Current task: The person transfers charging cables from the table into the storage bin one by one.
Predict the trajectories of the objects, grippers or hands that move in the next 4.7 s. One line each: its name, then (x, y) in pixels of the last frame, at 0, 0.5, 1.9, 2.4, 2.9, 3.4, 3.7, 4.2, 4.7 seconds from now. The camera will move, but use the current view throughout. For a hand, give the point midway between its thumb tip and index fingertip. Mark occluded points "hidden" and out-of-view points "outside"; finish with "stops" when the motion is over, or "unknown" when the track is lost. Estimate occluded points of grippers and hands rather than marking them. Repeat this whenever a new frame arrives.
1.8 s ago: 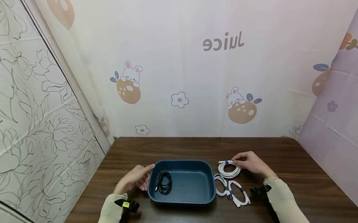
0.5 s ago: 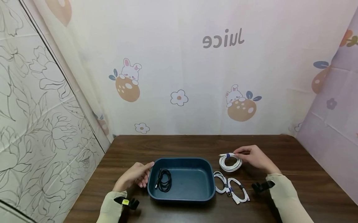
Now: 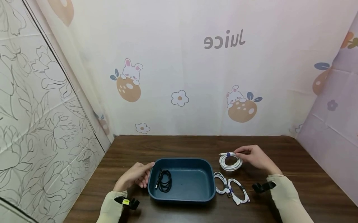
thick white coiled cable with purple tie: (230, 162) (229, 160) (216, 151) (208, 150) (203, 152) (198, 154) (196, 156) (193, 159) (188, 162)
right hand: (242, 155) (240, 153) (227, 144) (219, 143) (213, 144) (208, 146) (205, 147) (202, 149) (196, 153)

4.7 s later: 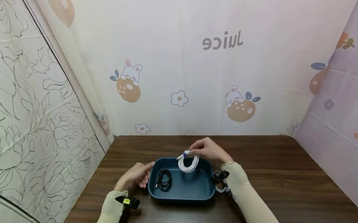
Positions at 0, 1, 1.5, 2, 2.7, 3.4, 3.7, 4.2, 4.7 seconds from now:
thick white coiled cable with purple tie: (188, 162) (183, 168) (181, 172) (179, 176) (178, 180) stops
right hand: (196, 152) (189, 158) (187, 161) (184, 165) (183, 170) (182, 173) (181, 173) (182, 171) (184, 165)

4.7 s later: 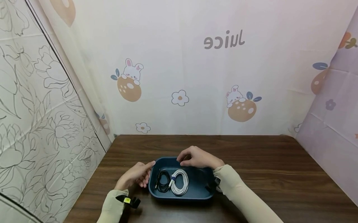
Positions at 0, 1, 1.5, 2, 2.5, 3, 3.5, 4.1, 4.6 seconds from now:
right hand: (184, 164) (209, 153) (220, 152) (227, 153) (226, 158) (223, 165) (220, 172) (222, 175) (223, 173)

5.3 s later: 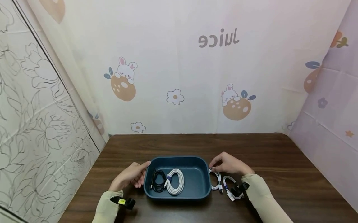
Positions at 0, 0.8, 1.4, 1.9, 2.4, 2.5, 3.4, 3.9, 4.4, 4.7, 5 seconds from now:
small white coiled cable with teal tie: (215, 179) (218, 171) (217, 168) (217, 160) (212, 154) (211, 154) (192, 158) (185, 160) (180, 163) (175, 167) (173, 169)
right hand: (217, 171) (223, 163) (222, 159) (222, 151) (219, 146) (217, 145) (198, 149) (190, 151) (184, 154) (179, 158) (178, 159)

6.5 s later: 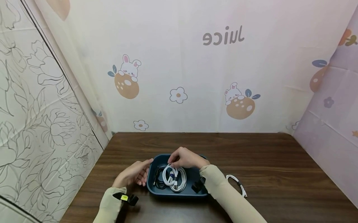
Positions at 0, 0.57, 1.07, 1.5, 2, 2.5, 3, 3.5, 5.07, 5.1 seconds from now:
right hand: (175, 167) (175, 168) (177, 165) (181, 162) (194, 152) (213, 149) (227, 154) (235, 160) (236, 173) (236, 173)

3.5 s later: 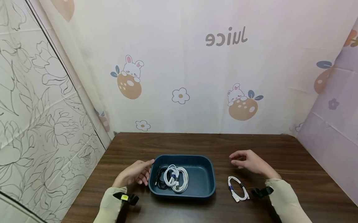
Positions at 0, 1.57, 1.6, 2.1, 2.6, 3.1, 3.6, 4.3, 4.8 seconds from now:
thin white looped cable with blue tie: (238, 188) (238, 188) (238, 188) (238, 188) (238, 188) (238, 189) (236, 188) (235, 185) (233, 181)
right hand: (237, 161) (239, 174) (239, 174) (238, 176) (238, 178) (237, 178) (238, 176) (239, 174) (237, 169)

